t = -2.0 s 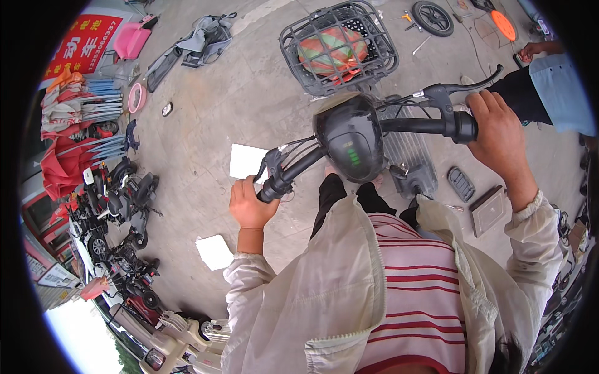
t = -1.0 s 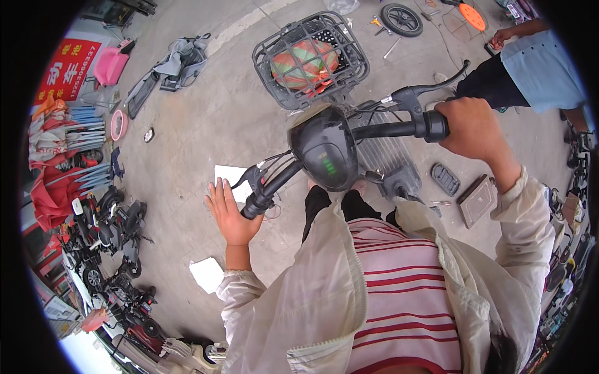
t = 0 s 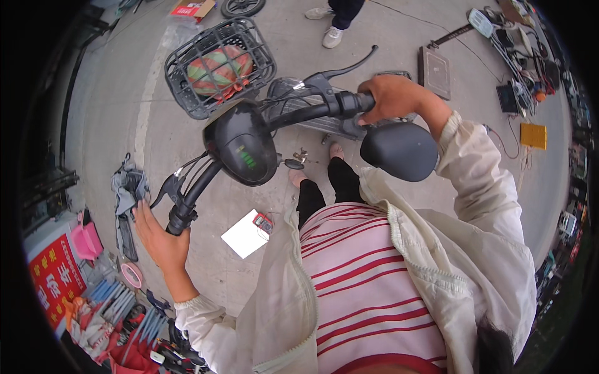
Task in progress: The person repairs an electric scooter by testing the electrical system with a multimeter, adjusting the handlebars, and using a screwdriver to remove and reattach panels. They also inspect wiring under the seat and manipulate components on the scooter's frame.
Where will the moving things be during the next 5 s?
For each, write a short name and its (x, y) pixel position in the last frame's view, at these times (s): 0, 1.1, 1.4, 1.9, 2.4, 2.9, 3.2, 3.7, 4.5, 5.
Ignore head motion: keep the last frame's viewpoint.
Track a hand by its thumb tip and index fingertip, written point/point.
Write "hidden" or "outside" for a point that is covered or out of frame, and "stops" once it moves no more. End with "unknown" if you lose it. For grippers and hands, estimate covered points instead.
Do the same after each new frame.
black electric scooter: (318, 114) (314, 111) (312, 109) (310, 111) (311, 109) (310, 109) (311, 109) (308, 111) (319, 117) (339, 108)
left hand: (180, 220)/(146, 196) (173, 214)/(145, 194) (174, 214)/(147, 194) (175, 215)/(156, 211) (176, 212)/(144, 188) (177, 212)/(147, 187) (177, 210)/(147, 187) (172, 211)/(154, 206) (167, 203)/(140, 191) (288, 221)/(271, 207)
right hand: (369, 120)/(370, 102) (367, 101)/(360, 85) (368, 98)/(366, 93) (369, 105)/(368, 80) (369, 99)/(364, 77) (368, 95)/(366, 88) (370, 94)/(368, 88) (360, 93)/(356, 83) (406, 260)/(407, 260) (419, 271)/(418, 271)

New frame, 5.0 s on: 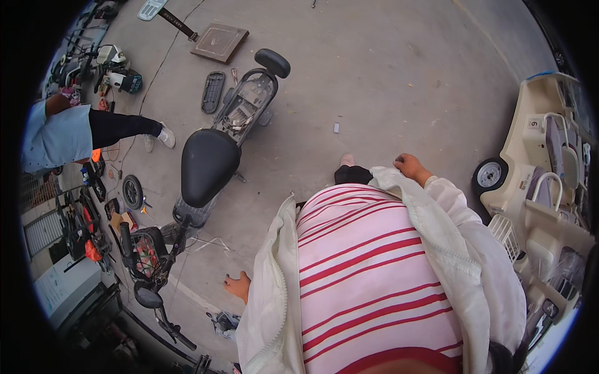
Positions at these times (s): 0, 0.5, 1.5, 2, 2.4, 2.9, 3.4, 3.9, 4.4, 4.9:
screwdriver with brown and beige handle: (235, 77) (235, 77) (235, 77) (235, 77) (235, 77) (235, 77) (235, 77) (235, 77) (235, 77) (233, 90)
left hand: (238, 275)/(224, 278) (276, 239)/(274, 245) (325, 113)/(331, 115) (242, 98)/(248, 106) (244, 100)/(249, 102) (202, 73)/(209, 73) (190, 64)/(196, 63) (220, 78)/(226, 75) (241, 81)/(246, 79) (231, 96)/(232, 99)
right hand: (393, 165)/(396, 164) (387, 86)/(389, 88) outside (198, 9)/(201, 9) (154, 45)/(154, 45) (123, 138)/(125, 138) (152, 162)/(154, 164) (193, 179)/(197, 181) stops

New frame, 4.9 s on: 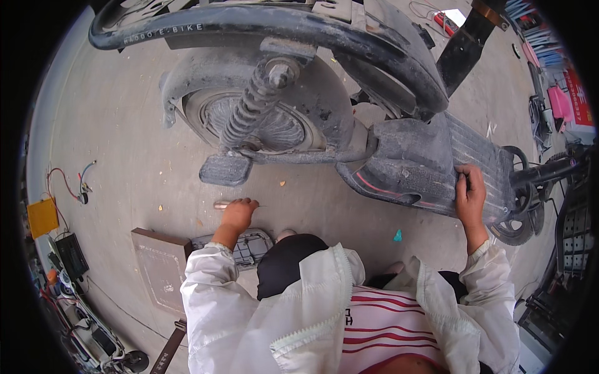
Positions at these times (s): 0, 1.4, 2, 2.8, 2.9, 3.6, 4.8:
screwdriver with brown and beige handle: (229, 205) (278, 195) stops
left hand: (250, 211)/(255, 206) (205, 151)/(216, 141) (225, 157)/(241, 145) (261, 177)/(257, 159) (257, 177)/(254, 157) (261, 176)/(257, 154) (261, 169)/(257, 163)
right hand: (464, 177)/(461, 170) (463, 174)/(459, 167) (461, 204)/(459, 197) (302, 162)/(299, 154) (302, 161)/(300, 152) (303, 151)/(293, 152) (376, 169)/(365, 160)

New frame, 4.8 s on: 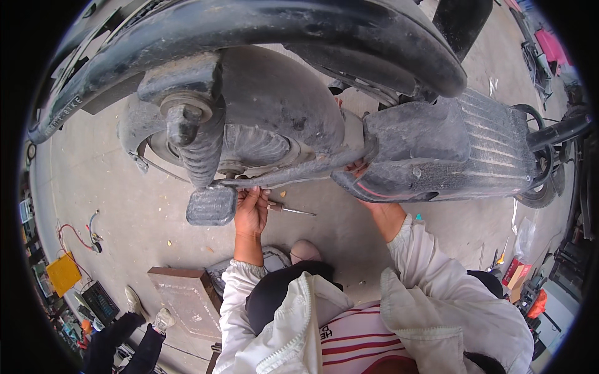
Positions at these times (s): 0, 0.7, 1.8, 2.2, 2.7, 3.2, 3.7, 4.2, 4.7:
thin grey motor cable: hidden (297, 181) (296, 179) (292, 182) (293, 183) (309, 187) (333, 179) hidden hidden
left hand: (254, 188)/(248, 182) (211, 193)/(224, 176) (205, 183)/(218, 175) (200, 186)/(210, 176) (271, 188)/(281, 183) (289, 179)/(300, 180) (324, 180)/(327, 181) (330, 184)/(335, 172) (384, 94)/(385, 94)
right hand: (380, 158)/(366, 150) (385, 153)/(375, 151) (378, 150)/(368, 147) (379, 157)/(369, 153) (336, 173)/(329, 172) (367, 158)/(364, 156) (373, 158)/(371, 160) (378, 156)/(370, 152) (370, 158)/(365, 153)

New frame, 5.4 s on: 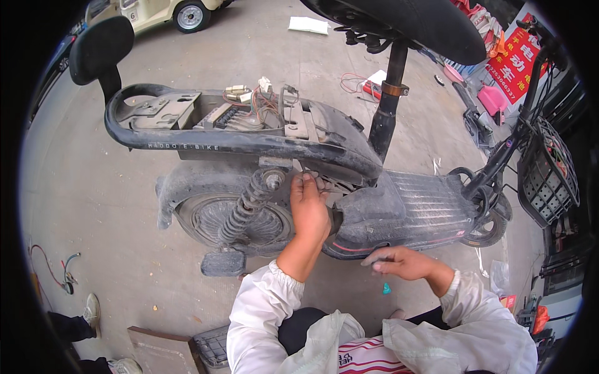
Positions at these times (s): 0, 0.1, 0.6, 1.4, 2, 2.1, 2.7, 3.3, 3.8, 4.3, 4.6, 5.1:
wire bundle with white connectors: (264, 101) (264, 101) (264, 101) (264, 101) (264, 96) (272, 93) (284, 93) (282, 96) (281, 97) (284, 95) stops
left hand: (310, 174)/(313, 176) (305, 171)/(311, 176) (306, 179)/(315, 184) (304, 182)/(307, 187) (303, 182)/(309, 186) (302, 184)/(308, 186) (306, 193)/(305, 184) (275, 119)/(257, 127) (254, 101)/(255, 116) (225, 118)/(231, 103) (216, 145)/(239, 111) (233, 147)/(245, 111)
right hand: (375, 267)/(365, 265) (385, 249)/(374, 246) (356, 162)/(349, 156) (313, 97)/(305, 86) (270, 115)/(274, 98) (279, 104)/(281, 98) (301, 106)/(295, 106) (295, 105)/(288, 106) (295, 102)/(289, 104) stops

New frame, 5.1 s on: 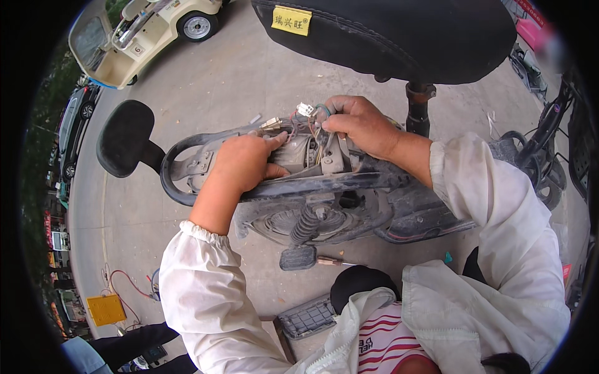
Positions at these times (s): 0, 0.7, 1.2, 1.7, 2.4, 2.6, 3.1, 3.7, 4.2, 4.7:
screwdriver with brown and beige handle: (340, 262) (340, 262) (340, 262) (340, 262) (340, 262) (336, 262) (360, 268) (470, 209) (451, 188) (439, 187)
wire bundle with white connectors: (312, 122) (311, 121) (292, 123) (298, 129) stops
left hand: (282, 174)/(283, 136) (251, 138)/(254, 138) (268, 156)/(274, 155) (262, 150)/(255, 147) (348, 266)/(341, 263) (322, 272)/(321, 257) (354, 274)/(358, 269) (443, 240)/(442, 216) (409, 232)/(413, 224) (410, 233)/(414, 225)
right hand: (325, 123)/(322, 126) (324, 123)/(320, 126) (304, 125)/(307, 126) (480, 180)/(472, 172) (492, 208)/(490, 203) (490, 206)/(487, 202) (492, 216)/(489, 210) (504, 218)/(501, 190) (486, 142)/(467, 155) (452, 144)/(436, 157)

